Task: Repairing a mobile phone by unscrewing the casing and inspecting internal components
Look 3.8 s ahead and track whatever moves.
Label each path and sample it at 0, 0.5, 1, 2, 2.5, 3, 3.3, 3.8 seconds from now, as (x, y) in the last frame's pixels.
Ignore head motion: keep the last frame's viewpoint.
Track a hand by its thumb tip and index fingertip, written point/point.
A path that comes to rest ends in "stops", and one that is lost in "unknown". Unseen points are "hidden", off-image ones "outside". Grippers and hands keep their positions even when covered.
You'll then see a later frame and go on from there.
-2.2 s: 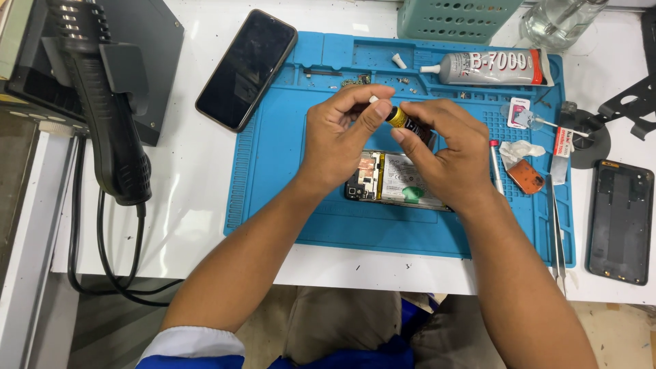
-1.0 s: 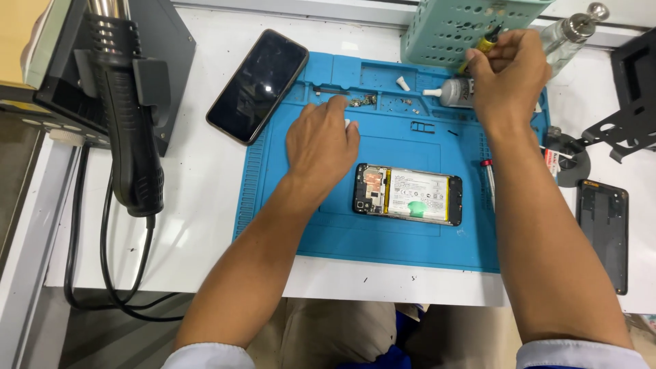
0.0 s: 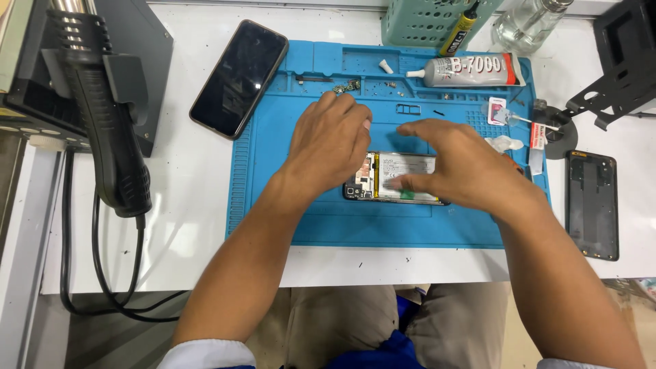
opened phone with exposed battery: (397, 177) (397, 178) (420, 149) (406, 155) (424, 153) (424, 156) (427, 159) (432, 149)
left hand: (363, 123)/(365, 124) (366, 117)/(369, 115) (354, 92)/(360, 71) (394, 150)/(437, 125) (412, 160)/(444, 150) (403, 165)/(433, 149) (404, 167)/(436, 157) (407, 157)/(443, 139)
right hand: (394, 185)/(401, 129) (402, 209)/(402, 153) (410, 177)/(429, 133) (437, 193)/(427, 167) (430, 196)/(430, 168) (425, 200)/(425, 174) (425, 203)/(425, 176) (447, 220)/(449, 183)

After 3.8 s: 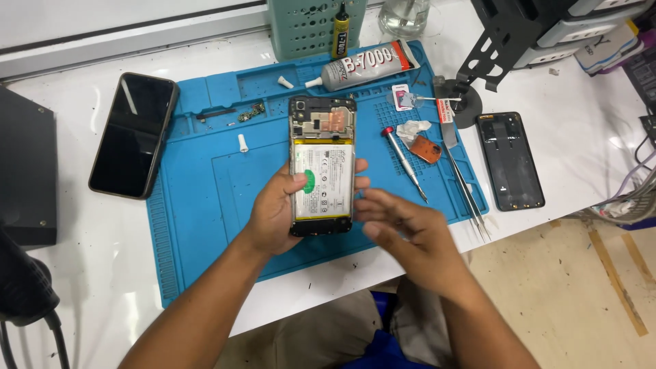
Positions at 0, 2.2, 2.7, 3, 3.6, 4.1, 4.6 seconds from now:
opened phone with exposed battery: (323, 166) (304, 146) (305, 150) (303, 153) (309, 154) (312, 154) (314, 155)
left hand: (308, 177)/(343, 148) (295, 156)/(313, 120) (299, 161)/(315, 122) (293, 167)/(316, 135) (303, 165)/(318, 127) (308, 169)/(326, 134) (305, 173)/(322, 136)

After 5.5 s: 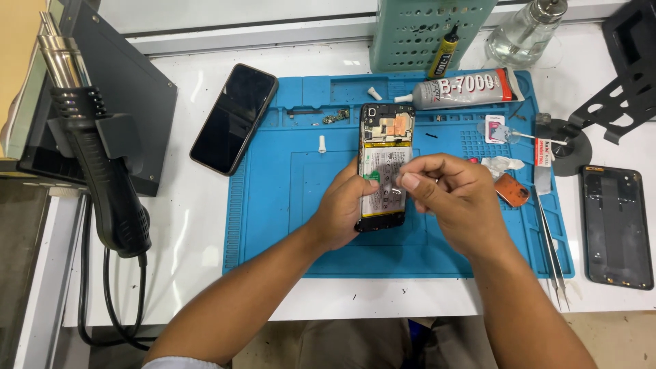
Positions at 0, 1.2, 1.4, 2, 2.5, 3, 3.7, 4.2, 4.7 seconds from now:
left hand: (376, 184)/(397, 152) (365, 179)/(392, 147) (367, 189)/(394, 151) (381, 205)/(399, 175) (387, 213)/(416, 180) (392, 211)/(412, 166) (391, 213)/(411, 167) (395, 207)/(402, 147) (396, 209)/(397, 147)
right hand: (405, 178)/(405, 171) (395, 181)/(394, 172) (393, 184)/(392, 175) (396, 181)/(393, 175) (395, 180)/(393, 178) stops

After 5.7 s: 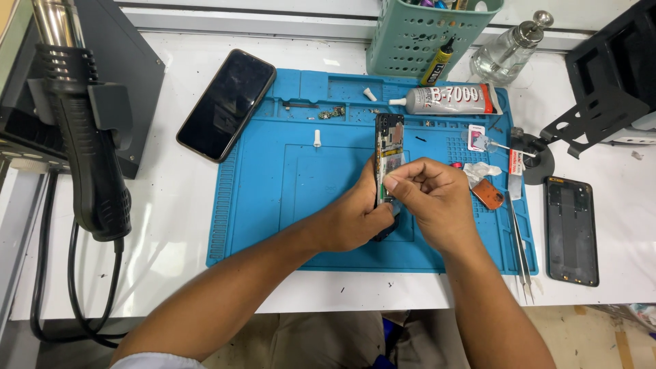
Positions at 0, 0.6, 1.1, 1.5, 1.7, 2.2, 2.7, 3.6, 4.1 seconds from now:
left hand: (394, 205)/(393, 141) (397, 192)/(392, 141) (391, 185)/(395, 139) (387, 188)/(403, 141) (386, 187)/(404, 138) (387, 187)/(407, 145) (391, 184)/(408, 143) (388, 165)/(410, 150) (384, 159)/(398, 152)
right hand: (388, 180)/(390, 174) (383, 178)/(387, 172) (383, 180)/(388, 176) (382, 181)/(389, 177) (382, 180)/(391, 178) (381, 175)/(395, 173) (388, 167)/(400, 168) (400, 162)/(402, 166) (409, 156)/(413, 159)

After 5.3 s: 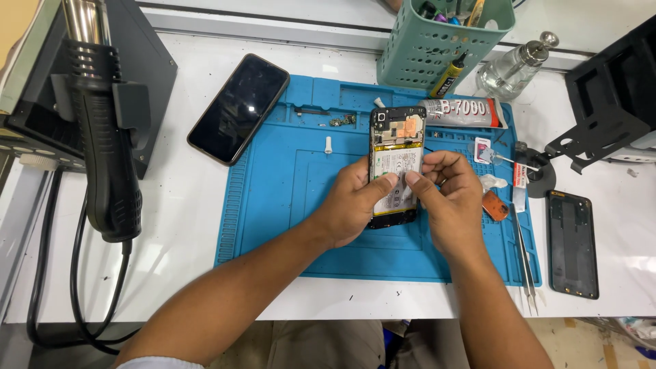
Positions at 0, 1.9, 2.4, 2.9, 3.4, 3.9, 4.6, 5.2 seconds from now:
opened phone with exposed battery: (395, 168) (392, 188) (393, 192) (398, 198) (399, 201) (400, 199) (403, 200) (407, 199)
left hand: (397, 175)/(408, 154) (409, 192)/(404, 186) (415, 189)/(411, 179) (421, 197)/(416, 186) (423, 201)/(422, 187) (418, 190)/(420, 188) (422, 199)/(414, 194) (419, 199)/(414, 190)

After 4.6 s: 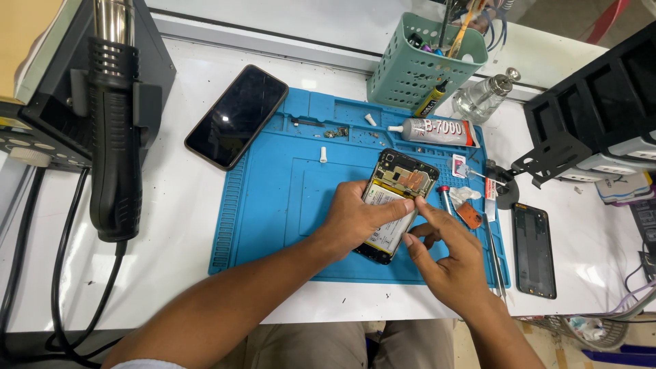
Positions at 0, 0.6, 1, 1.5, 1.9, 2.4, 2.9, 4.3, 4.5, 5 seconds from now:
left hand: (412, 205)/(403, 201) (408, 205)/(402, 197) (404, 204)/(403, 195) (402, 204)/(401, 189) (401, 204)/(401, 189) (398, 202)/(401, 187) (399, 199)/(401, 198) stops
right hand: (408, 239)/(418, 202) (408, 242)/(430, 197) (407, 243)/(427, 198) (404, 236)/(418, 200) (402, 237)/(410, 204) (400, 238)/(401, 207) (405, 209)/(403, 200) (402, 205)/(410, 200) (404, 210)/(409, 200) (403, 208)/(403, 205)

